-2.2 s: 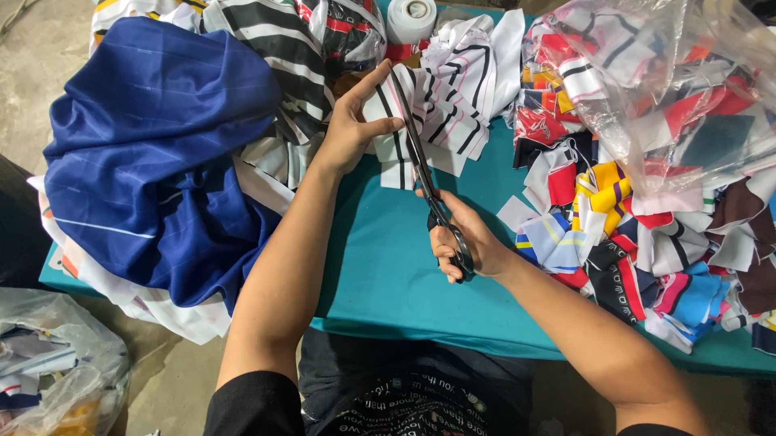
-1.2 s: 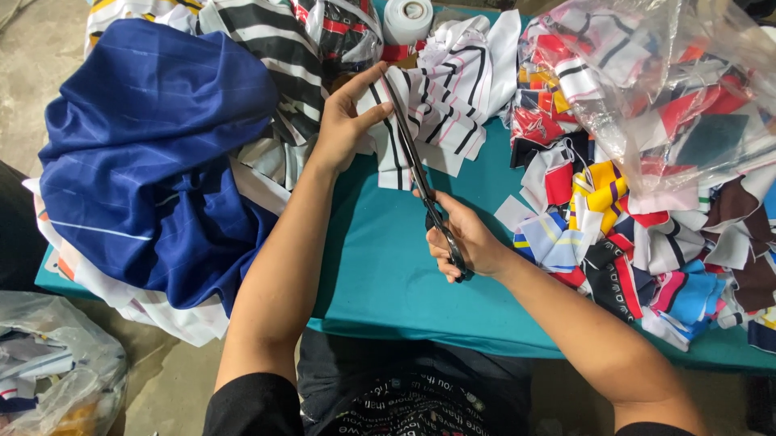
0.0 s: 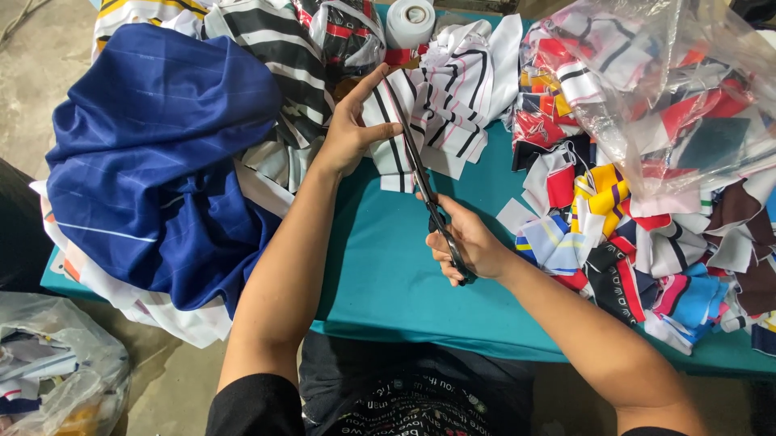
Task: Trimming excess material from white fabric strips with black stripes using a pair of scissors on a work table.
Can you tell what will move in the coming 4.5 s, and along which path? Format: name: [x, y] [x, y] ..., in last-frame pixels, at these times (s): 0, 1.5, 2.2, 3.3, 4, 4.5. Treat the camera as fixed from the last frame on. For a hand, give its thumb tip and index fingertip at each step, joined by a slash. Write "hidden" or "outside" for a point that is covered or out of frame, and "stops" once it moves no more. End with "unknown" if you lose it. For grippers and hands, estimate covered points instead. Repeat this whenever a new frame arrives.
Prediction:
left hand: [402, 128]/[385, 66] [382, 102]/[384, 71] [400, 125]/[382, 61] [391, 107]/[380, 64] [400, 126]/[383, 61] [392, 114]/[382, 63]

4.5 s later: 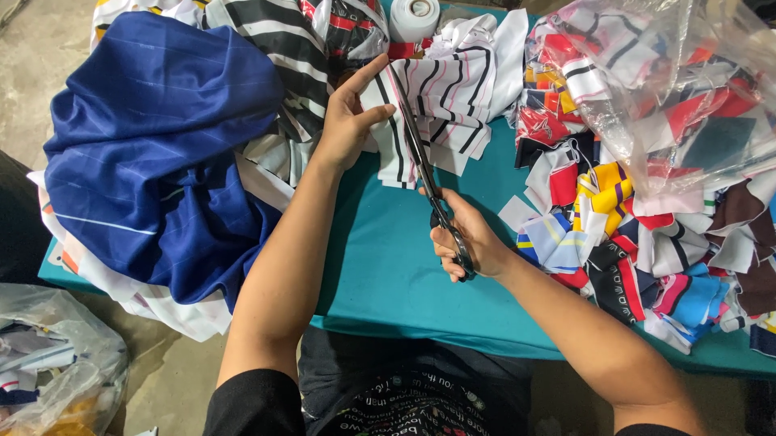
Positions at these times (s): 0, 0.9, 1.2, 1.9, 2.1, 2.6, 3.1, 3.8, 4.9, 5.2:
left hand: [394, 109]/[386, 57] [395, 103]/[388, 59] [400, 117]/[388, 59] [391, 103]/[383, 59] [393, 111]/[384, 57] [401, 119]/[386, 58] [394, 110]/[382, 58] [396, 106]/[389, 61] [398, 129]/[390, 60] [399, 128]/[390, 58]

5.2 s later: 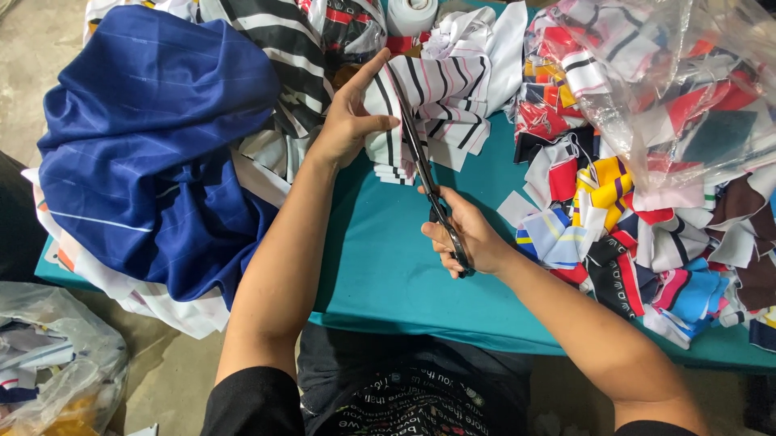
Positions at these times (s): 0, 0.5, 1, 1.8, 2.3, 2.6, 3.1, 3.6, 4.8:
left hand: [397, 123]/[388, 51] [389, 95]/[379, 52] [397, 118]/[386, 51] [394, 107]/[385, 53] [393, 103]/[384, 50] [396, 109]/[384, 48] [407, 117]/[386, 52] [405, 114]/[385, 49] [384, 83]/[396, 86]

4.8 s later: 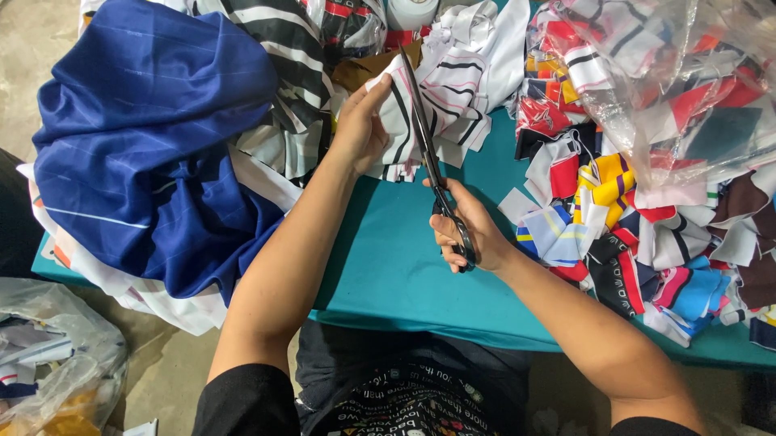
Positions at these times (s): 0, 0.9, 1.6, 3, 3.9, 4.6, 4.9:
black scissors: [433, 166] [429, 167] [431, 164] [431, 163] [432, 162] [477, 138] [486, 142]
white fabric strip with black stripes: [404, 116] [401, 117] [403, 119] [403, 124] [408, 130] [420, 150] [428, 150]
left hand: [388, 79]/[399, 81] [385, 75]/[397, 80] [391, 79]/[401, 82] [392, 77]/[401, 81] [402, 85]/[411, 87] [429, 128]/[435, 126] [434, 134]/[438, 129]
right hand: [433, 220]/[420, 186] [428, 222]/[418, 187] [432, 222]/[419, 188] [426, 223]/[418, 188] [422, 216]/[418, 183] [475, 190]/[495, 149] [488, 191]/[512, 139]

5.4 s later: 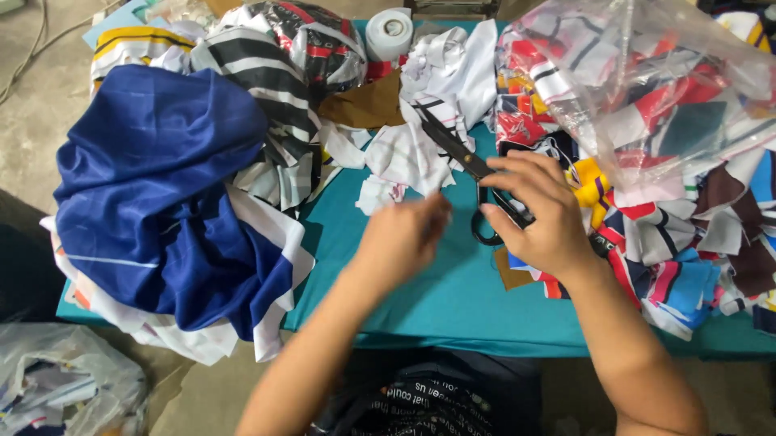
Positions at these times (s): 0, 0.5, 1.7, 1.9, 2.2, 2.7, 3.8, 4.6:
black scissors: [468, 161] hidden [445, 155] stops
white fabric strip with black stripes: [390, 189] [460, 225] [474, 240] [472, 238] [469, 235] [464, 230] [464, 227] [474, 214]
left hand: [440, 225]/[444, 217] [486, 161]/[494, 146] [456, 201]/[464, 197] [452, 193]/[457, 189] [442, 187]/[445, 178] [435, 178]/[438, 172] [434, 167]/[431, 177] [451, 178]/[447, 160]
right hand: [485, 203]/[481, 181] [491, 172]/[444, 181] [513, 270]/[517, 204] [542, 225]/[530, 199] [505, 199]/[483, 141] [498, 165]/[483, 121] [477, 149]/[454, 145] [464, 166]/[466, 156]

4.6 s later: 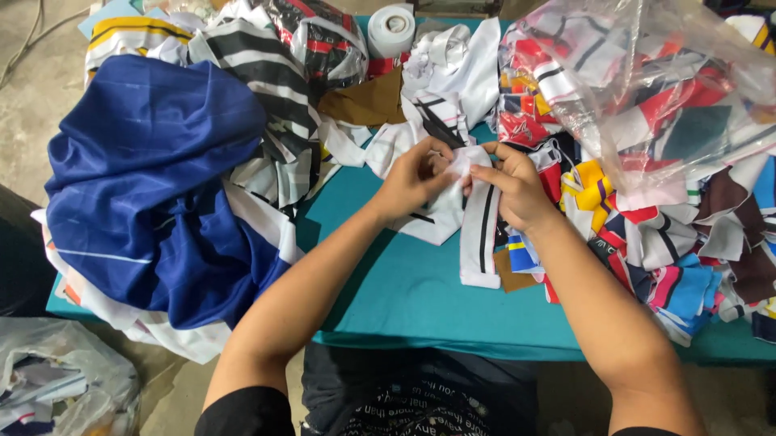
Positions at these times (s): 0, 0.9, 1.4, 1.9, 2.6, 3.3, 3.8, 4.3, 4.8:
white fabric strip with black stripes: [478, 216] [476, 203] [471, 213] [471, 213] [479, 205] [455, 198] [443, 198] [446, 202] [458, 196]
right hand: [469, 167]/[471, 156] [459, 173]/[461, 136] [448, 188]/[444, 159] [447, 187]/[444, 159] [501, 149]/[489, 136] [456, 234]/[451, 196] [471, 197]/[454, 177] [453, 183]/[451, 178] [467, 169]/[463, 162]

